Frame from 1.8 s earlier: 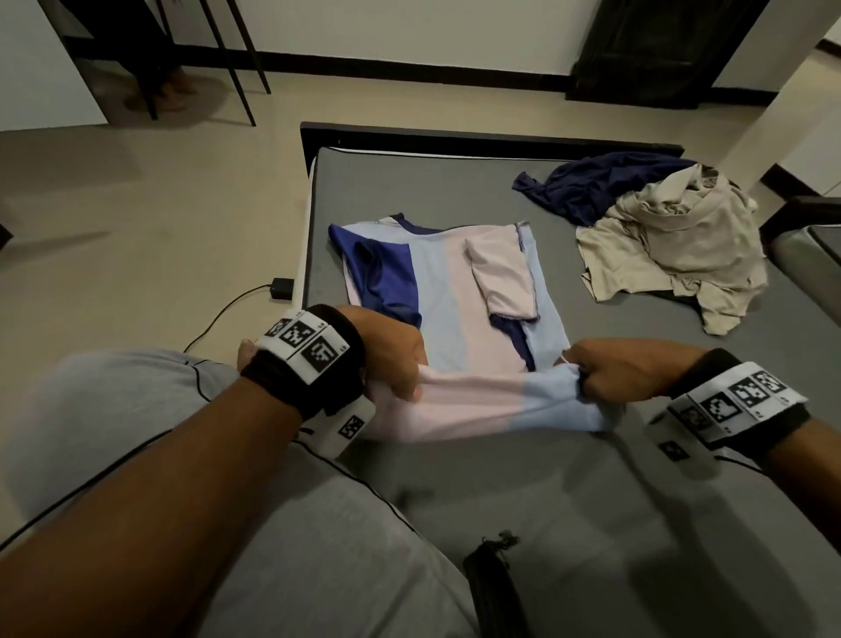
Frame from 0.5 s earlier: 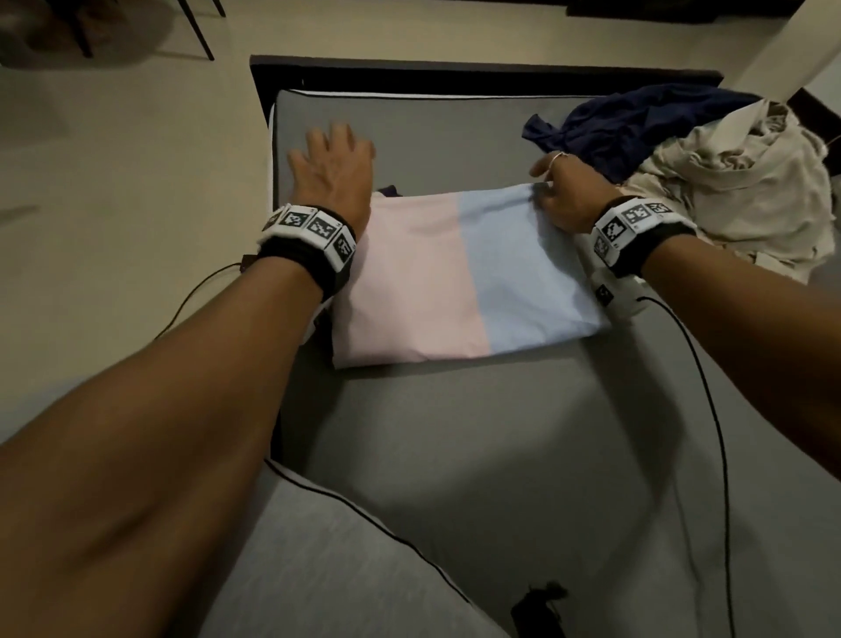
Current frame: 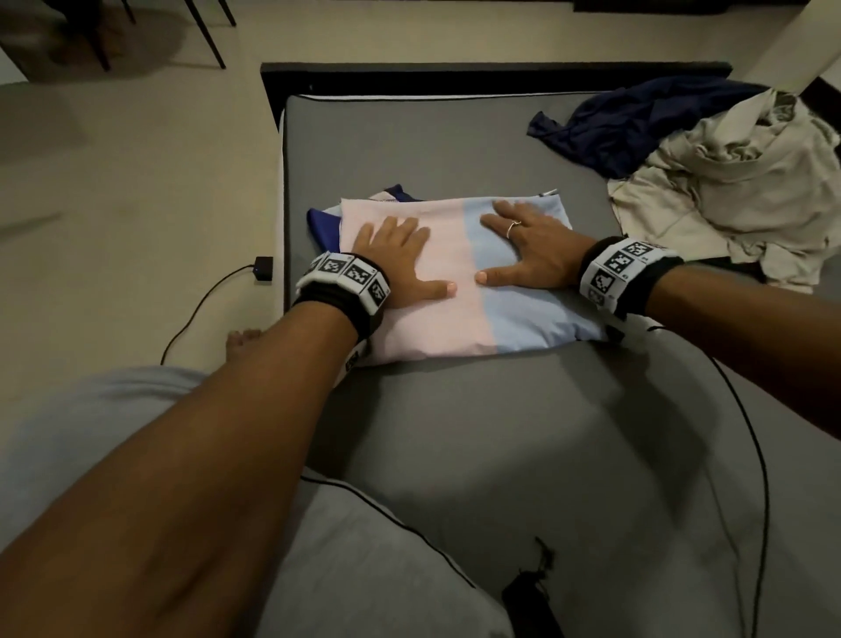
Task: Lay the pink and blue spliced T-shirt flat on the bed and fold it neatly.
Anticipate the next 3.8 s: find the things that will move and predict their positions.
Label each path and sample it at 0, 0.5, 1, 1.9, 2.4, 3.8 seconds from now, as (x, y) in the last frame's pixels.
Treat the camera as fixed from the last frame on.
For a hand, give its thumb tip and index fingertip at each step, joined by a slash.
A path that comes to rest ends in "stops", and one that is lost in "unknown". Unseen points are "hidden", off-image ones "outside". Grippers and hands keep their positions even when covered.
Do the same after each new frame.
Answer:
pink and blue T-shirt: (467, 279) (468, 274) (464, 276) (463, 286) (485, 291) (474, 336)
left hand: (452, 287)/(425, 228) (449, 282)/(410, 215) (410, 372)/(434, 286) (485, 406)/(487, 402) (368, 350)/(420, 296) (498, 445)/(470, 424)
right hand: (479, 278)/(487, 217) (519, 239)/(522, 207) (525, 359)/(509, 283) (600, 285)/(560, 260) (497, 335)/(488, 319) (517, 467)/(514, 394)

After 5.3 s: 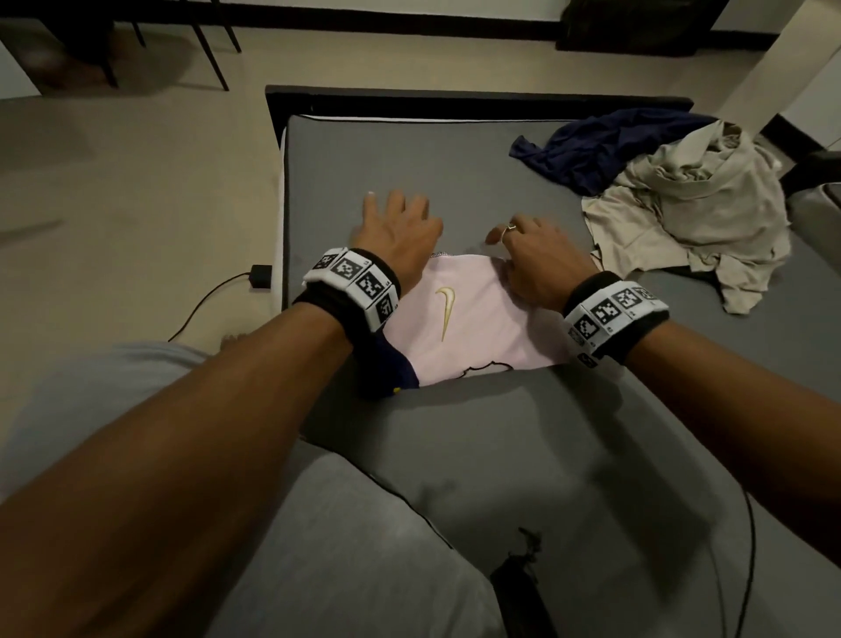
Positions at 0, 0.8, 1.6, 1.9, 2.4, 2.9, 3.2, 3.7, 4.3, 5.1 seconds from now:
pink and blue T-shirt: (467, 320) (455, 326) (455, 316) (466, 327) (470, 365) (467, 371) (462, 353) (483, 363) (589, 377) (823, 447)
left hand: (414, 253)/(433, 233) (427, 377)/(395, 275) (455, 360)/(466, 311) (433, 318)/(449, 290) (436, 323)/(393, 358) (435, 374)/(415, 343) (408, 299)/(403, 287) (481, 406)/(449, 297) (590, 423)/(551, 317) (810, 503)/(796, 426)
right hand: (499, 255)/(494, 245) (482, 351)/(492, 273) (455, 294)/(459, 257) (483, 304)/(513, 297) (475, 314)/(502, 309) (430, 369)/(407, 323) (445, 323)/(462, 293) (467, 342)/(463, 293) (592, 343)/(582, 321) (794, 404)/(778, 353)

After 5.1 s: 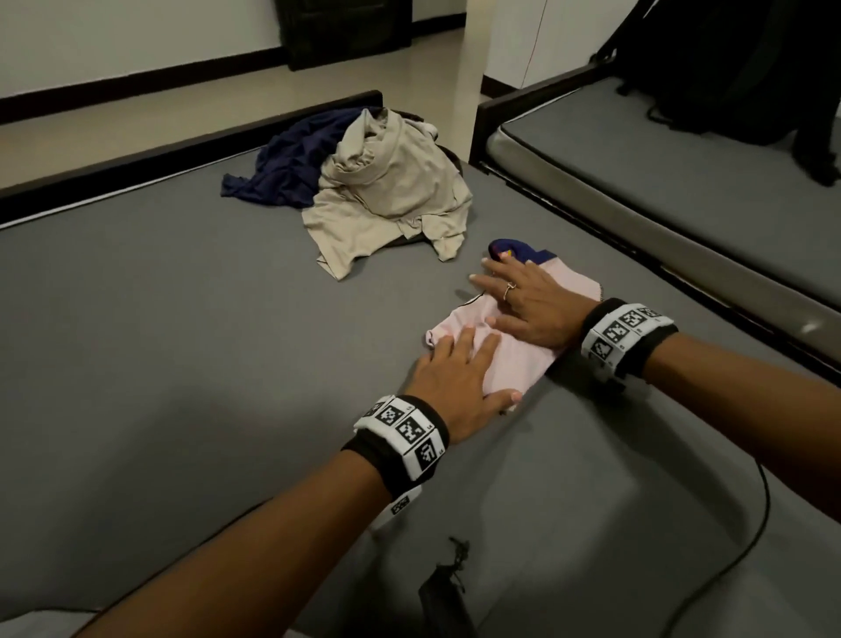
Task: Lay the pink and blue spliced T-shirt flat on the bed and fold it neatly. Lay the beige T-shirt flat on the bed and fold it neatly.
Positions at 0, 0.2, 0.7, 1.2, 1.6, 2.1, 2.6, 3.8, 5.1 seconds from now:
pink and blue T-shirt: (515, 339) (525, 349) (542, 357) (519, 345) stops
beige T-shirt: (388, 188) (388, 188) (388, 188) (388, 188) (367, 187) (375, 189) (321, 247) (238, 186) (113, 244)
left hand: (514, 390)/(494, 332) (500, 371)/(460, 324) (514, 394)/(481, 367) (403, 349)/(373, 335) (359, 359)/(335, 339) (338, 345)/(330, 324) (296, 284)/(269, 236) outside unknown
right hand: (488, 316)/(472, 280) (493, 338)/(473, 297) (500, 353)/(483, 320) (427, 289)/(437, 271) (368, 206)/(365, 162) (351, 201)/(357, 194) (296, 259)/(270, 229) (347, 74)/(334, 70) outside

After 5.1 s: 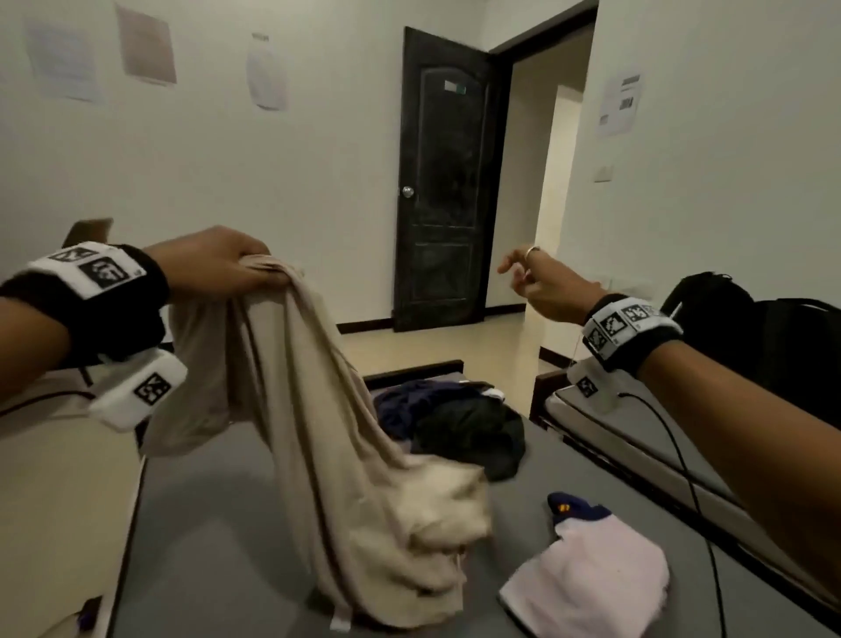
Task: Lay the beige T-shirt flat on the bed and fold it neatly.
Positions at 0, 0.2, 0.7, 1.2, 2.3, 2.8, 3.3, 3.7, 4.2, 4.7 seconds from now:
beige T-shirt: (335, 460) (298, 566) (242, 598) (270, 552) (352, 377) (357, 383) (344, 413) (332, 416) (300, 443) (309, 416)
left hand: (294, 279)/(266, 289) (260, 401)/(246, 398) (128, 500)/(136, 504) (132, 420)/(135, 430) (201, 45)/(222, 57) (182, 124)/(222, 124) (178, 149)/(212, 148) (196, 144)/(209, 126) (171, 173)/(204, 156) (158, 201)/(176, 204)
right hand: (517, 281)/(501, 279) (441, 419)/(425, 397) (306, 551)/(299, 523) (352, 447)/(350, 459) (504, 252)/(513, 281) (502, 247)/(523, 257) (469, 347)/(440, 330) (431, 357)/(409, 357) (423, 434)/(408, 431) (451, 355)/(430, 320)

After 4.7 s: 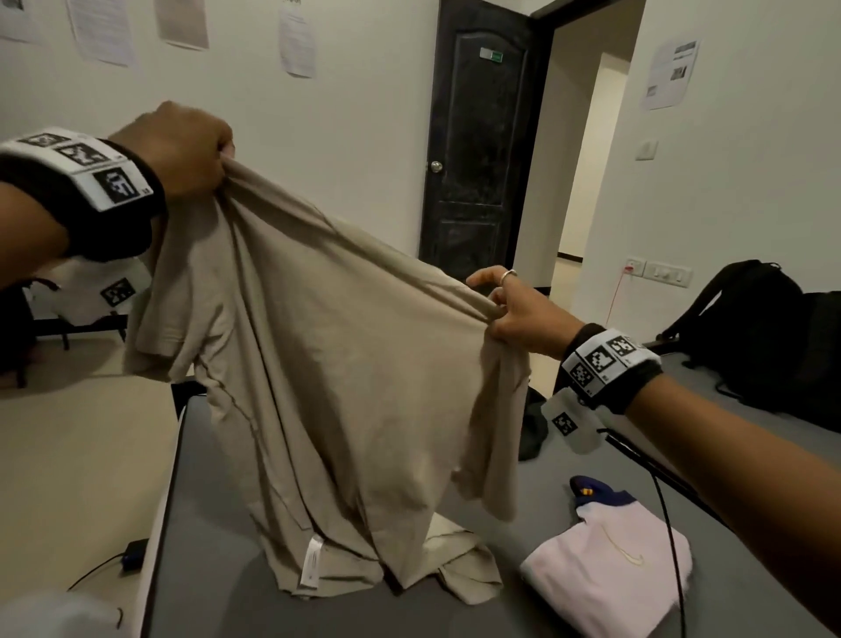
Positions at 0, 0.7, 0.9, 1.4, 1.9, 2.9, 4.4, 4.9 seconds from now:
beige T-shirt: (348, 381) (331, 385) (342, 389) (358, 395) (346, 395) (357, 386) (444, 276) (405, 297)
left hand: (208, 162)/(225, 166) (200, 188)/(193, 187) (212, 193)/(200, 214) (194, 215)/(199, 219) (158, 216)/(165, 197) (162, 235)/(184, 248) (233, 2)/outside unknown
right hand: (489, 330)/(469, 294) (485, 323)/(494, 319) (495, 311)/(511, 297) (530, 299)/(516, 288) (508, 319)/(512, 335) (543, 269)/(545, 270) (732, 28)/(705, 40) unknown

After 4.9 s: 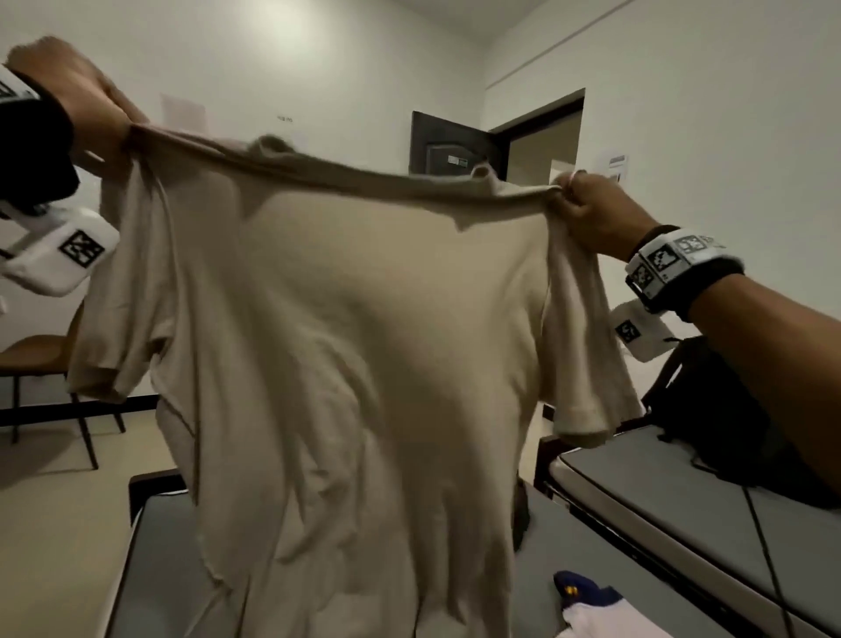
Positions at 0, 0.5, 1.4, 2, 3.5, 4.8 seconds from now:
beige T-shirt: (371, 395) (329, 419) outside outside (295, 596) (267, 555)

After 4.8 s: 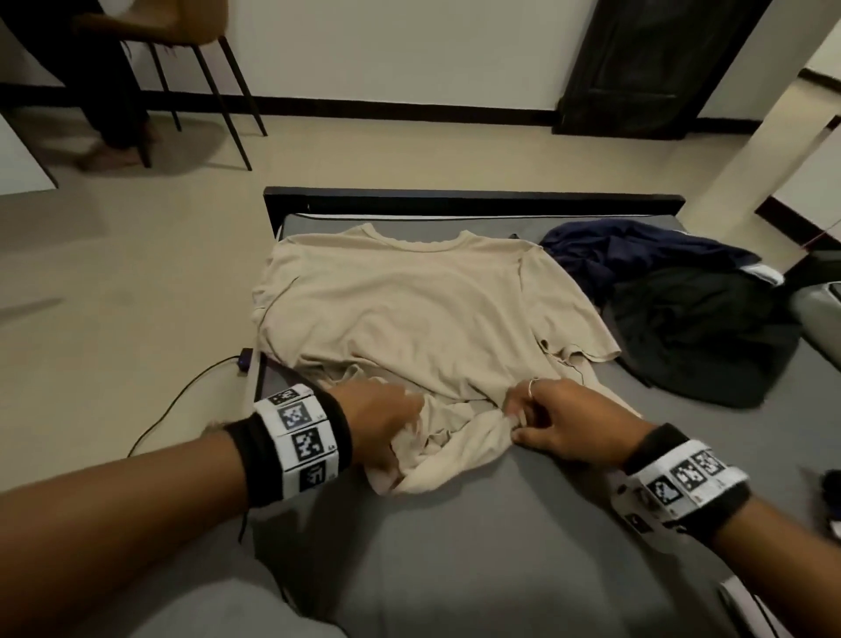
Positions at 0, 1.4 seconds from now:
beige T-shirt: (427, 335) (423, 370)
left hand: (396, 469)/(411, 420) (331, 476)/(326, 458)
right hand: (516, 440)/(510, 422) (607, 414)/(603, 418)

